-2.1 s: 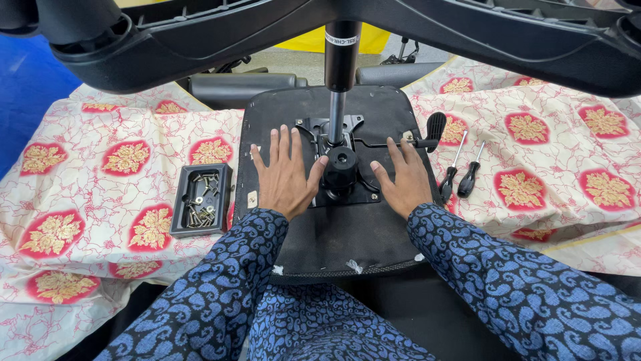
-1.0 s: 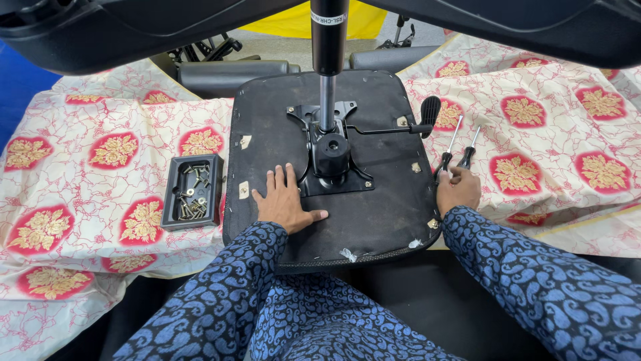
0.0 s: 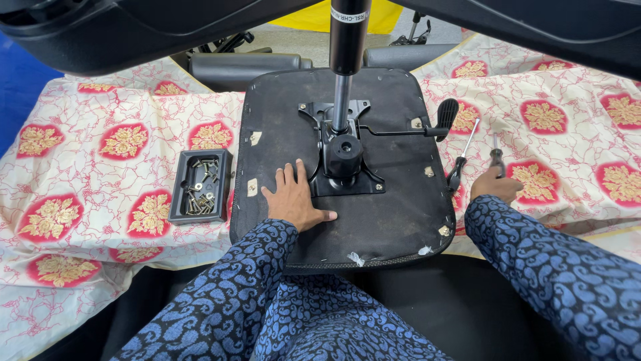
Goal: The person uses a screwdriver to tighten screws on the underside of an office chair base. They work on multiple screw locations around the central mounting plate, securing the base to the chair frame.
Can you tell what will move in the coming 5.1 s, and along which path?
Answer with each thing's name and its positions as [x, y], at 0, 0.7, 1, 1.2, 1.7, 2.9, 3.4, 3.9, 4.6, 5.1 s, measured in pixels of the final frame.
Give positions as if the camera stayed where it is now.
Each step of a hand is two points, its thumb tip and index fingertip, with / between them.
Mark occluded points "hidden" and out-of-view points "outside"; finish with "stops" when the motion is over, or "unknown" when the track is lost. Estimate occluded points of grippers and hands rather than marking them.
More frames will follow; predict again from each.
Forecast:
black-handled screwdriver: [497, 158] [460, 164] [391, 164] [378, 163] [336, 163] [296, 159] stops
left hand: [336, 220]/[296, 160] [323, 213]/[298, 167] [316, 209]/[304, 179] [316, 208]/[303, 176] [314, 208]/[305, 188] stops
right hand: [501, 167]/[508, 184] [506, 141]/[509, 134] [405, 135]/[410, 118] [381, 138]/[387, 120] [336, 144]/[351, 116] [297, 133]/[292, 112] [301, 131]/[295, 115] [301, 126]/[292, 117] [311, 120]/[297, 114] [301, 124]/[294, 119]

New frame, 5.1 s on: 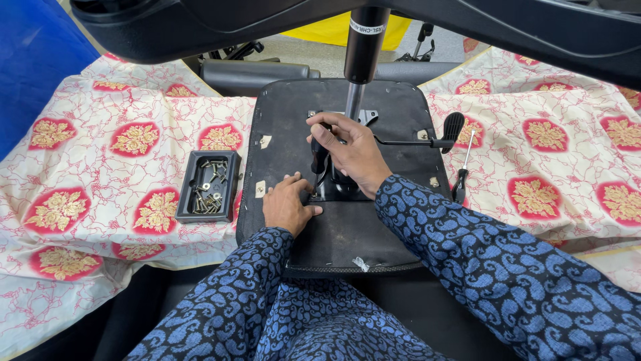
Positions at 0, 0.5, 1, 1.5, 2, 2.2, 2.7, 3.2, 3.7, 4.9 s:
right hand: [317, 129]/[310, 123] [321, 126]/[310, 116] [334, 118]/[317, 116] [323, 125]/[314, 117] [336, 114]/[318, 115] [323, 125]/[316, 118] [333, 120]/[320, 114] [324, 127]/[318, 116] [332, 120]/[320, 111] [336, 116]/[321, 116]

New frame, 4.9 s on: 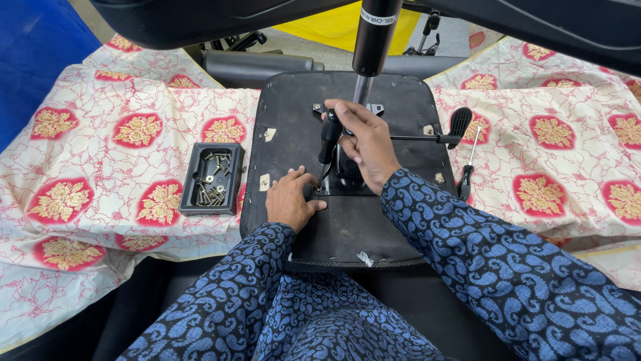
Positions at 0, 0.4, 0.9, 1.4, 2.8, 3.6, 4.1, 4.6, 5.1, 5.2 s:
right hand: [342, 108]/[326, 107] [336, 115]/[326, 102] [343, 112]/[327, 110] [341, 111]/[327, 107] [335, 111]/[321, 104] [334, 109]/[319, 105] [330, 113]/[319, 103] [326, 117]/[321, 109] stops

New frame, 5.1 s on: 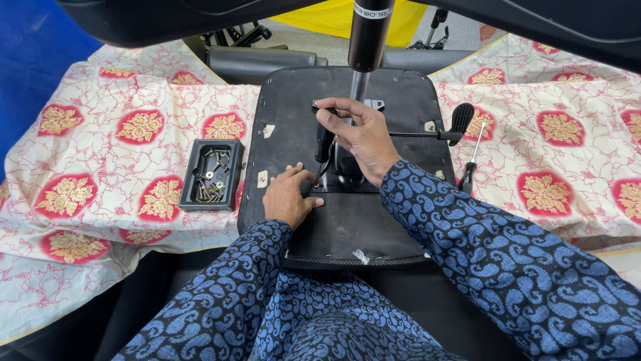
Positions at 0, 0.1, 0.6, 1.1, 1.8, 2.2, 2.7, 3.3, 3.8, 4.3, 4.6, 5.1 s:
right hand: [322, 114]/[317, 107] [322, 114]/[317, 106] [325, 108]/[316, 106] [330, 110]/[317, 100] [336, 108]/[321, 100] [326, 111]/[318, 103] [321, 113]/[319, 105] [319, 109]/[313, 101] [336, 104]/[321, 97] [334, 105]/[320, 93] [327, 107]/[323, 95] [330, 106]/[326, 95]

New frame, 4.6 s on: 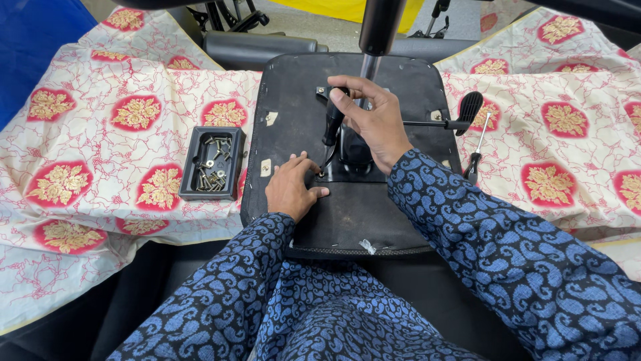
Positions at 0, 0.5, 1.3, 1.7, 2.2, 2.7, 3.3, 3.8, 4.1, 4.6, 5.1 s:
right hand: [334, 95]/[330, 82] [337, 94]/[332, 82] [344, 88]/[332, 75] [335, 93]/[326, 79] [335, 90]/[326, 80] [333, 94]/[327, 82] [335, 91]/[326, 82] [337, 88]/[328, 82] [346, 86]/[330, 81] [341, 86]/[329, 80] [329, 97]/[327, 86]

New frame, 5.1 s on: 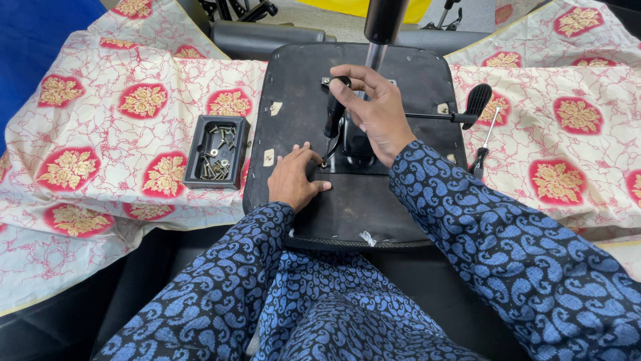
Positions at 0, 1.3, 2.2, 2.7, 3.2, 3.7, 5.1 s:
right hand: [336, 86]/[333, 75] [341, 81]/[333, 72] [347, 74]/[335, 75] [353, 75]/[340, 74] [354, 72]/[338, 69] [352, 73]/[339, 69] [345, 77]/[337, 65]

